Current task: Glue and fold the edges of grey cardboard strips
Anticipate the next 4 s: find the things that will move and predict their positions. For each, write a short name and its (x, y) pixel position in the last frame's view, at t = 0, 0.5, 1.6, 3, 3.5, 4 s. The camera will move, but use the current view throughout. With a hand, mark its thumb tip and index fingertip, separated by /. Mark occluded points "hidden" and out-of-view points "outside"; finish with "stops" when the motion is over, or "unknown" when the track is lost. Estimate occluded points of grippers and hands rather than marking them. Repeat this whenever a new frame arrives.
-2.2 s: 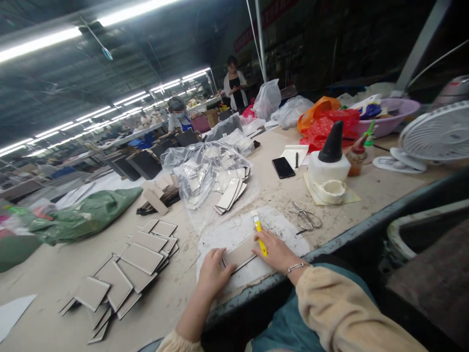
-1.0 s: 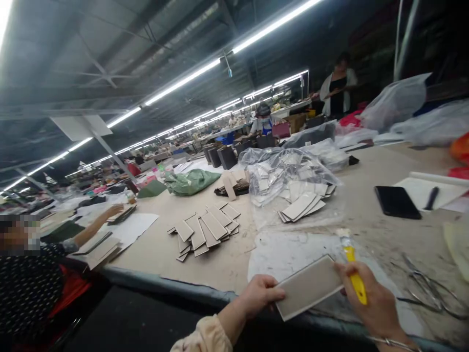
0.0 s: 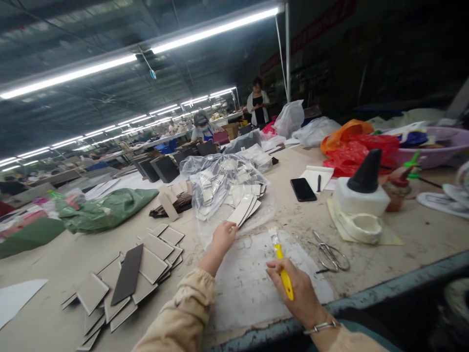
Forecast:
yellow-handled glue brush: (282, 265) (277, 267) (264, 277) (296, 268) (260, 282) (269, 281)
white panel with dark edges: (241, 210) (235, 210) (254, 283) (256, 281) (252, 281) (252, 281)
left hand: (234, 227)/(235, 226) (238, 223)/(228, 221) (227, 309)/(235, 301) (228, 310)/(233, 307) stops
right hand: (270, 271)/(273, 272) (268, 278)/(273, 275) (262, 278)/(259, 276) (291, 263)/(290, 267) (258, 280)/(256, 282) (266, 279)/(265, 282)

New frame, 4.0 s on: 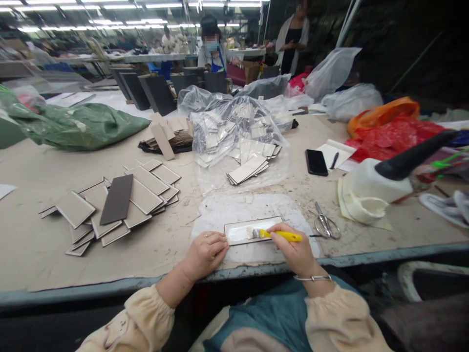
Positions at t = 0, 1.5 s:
yellow-handled glue brush: (274, 235) (300, 234)
right hand: (273, 232)/(269, 235) (296, 232)/(291, 232)

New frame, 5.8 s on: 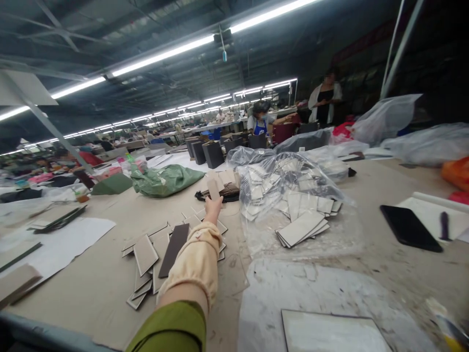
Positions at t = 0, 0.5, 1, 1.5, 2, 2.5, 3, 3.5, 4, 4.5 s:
yellow-handled glue brush: hidden hidden outside outside outside outside outside outside outside (412, 340)
grey cardboard strip: (214, 190) (221, 189) (250, 204) (232, 321) (244, 321) stops
grey cardboard strip: hidden hidden hidden hidden (236, 206) (234, 208) (298, 321) (365, 341) (345, 338) (335, 334)
left hand: (222, 197)/(211, 196) (224, 197)/(219, 196) (248, 229)/(242, 220) (214, 324)/(206, 291) (241, 216)/(235, 215) (233, 209)/(230, 208) (283, 323)/(275, 322) (288, 310)/(292, 308) (285, 345)/(298, 345) (285, 345)/(296, 347)

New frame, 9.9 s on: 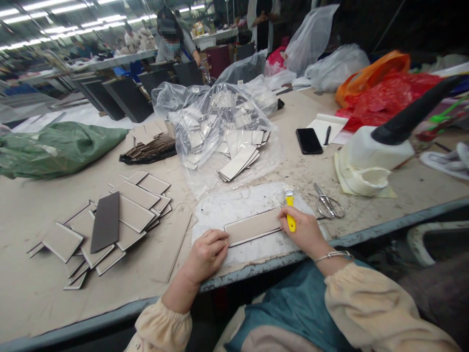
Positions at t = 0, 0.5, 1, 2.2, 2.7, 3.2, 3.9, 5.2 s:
yellow-handled glue brush: (289, 209) (295, 206) (296, 205) (288, 217) (302, 204) (310, 213) (312, 212) (293, 216)
white panel with dark edges: (254, 227) (254, 227) (253, 227) (252, 227) (249, 226) (271, 248) (250, 248) (107, 215)
grey cardboard strip: (254, 226) (254, 226) (253, 227) (252, 227) (249, 226) (271, 248) (250, 248) (107, 215)
left hand: (226, 246)/(231, 247) (226, 245)/(230, 248) (225, 245)/(229, 249) (228, 242)/(230, 246) (246, 240)/(236, 236) (270, 265)/(262, 268) (233, 263)/(235, 269) (232, 175)/(227, 167)
right hand: (284, 219)/(280, 220) (280, 217)/(283, 217) (280, 218)/(285, 217) (273, 229)/(277, 225) (297, 222)/(288, 214) (292, 219)/(297, 221) (294, 230)/(294, 223) (277, 229)/(276, 222)

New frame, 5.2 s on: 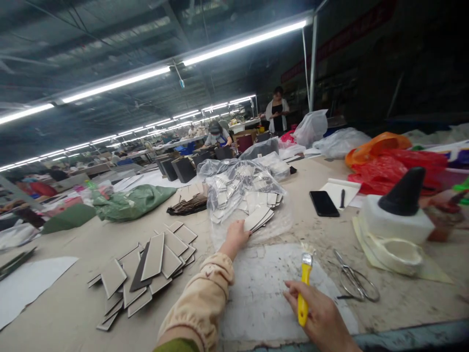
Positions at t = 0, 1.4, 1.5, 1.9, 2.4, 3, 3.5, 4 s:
yellow-handled glue brush: (304, 284) (266, 294) (265, 295) (288, 292) (314, 295) (271, 307) (319, 299) (286, 302)
white panel with dark edges: (255, 218) (269, 301) (268, 301) (271, 297) (269, 299) stops
left hand: (250, 231)/(246, 223) (239, 326)/(244, 320) (239, 326)/(244, 320) (239, 325)/(244, 321) (239, 326)/(243, 323) stops
right hand: (289, 297)/(286, 287) (262, 287)/(263, 293) (262, 288)/(263, 294) (285, 285)/(286, 294) (310, 291)/(311, 293) (267, 304)/(266, 309) (310, 295)/(310, 296) (284, 297)/(284, 301)

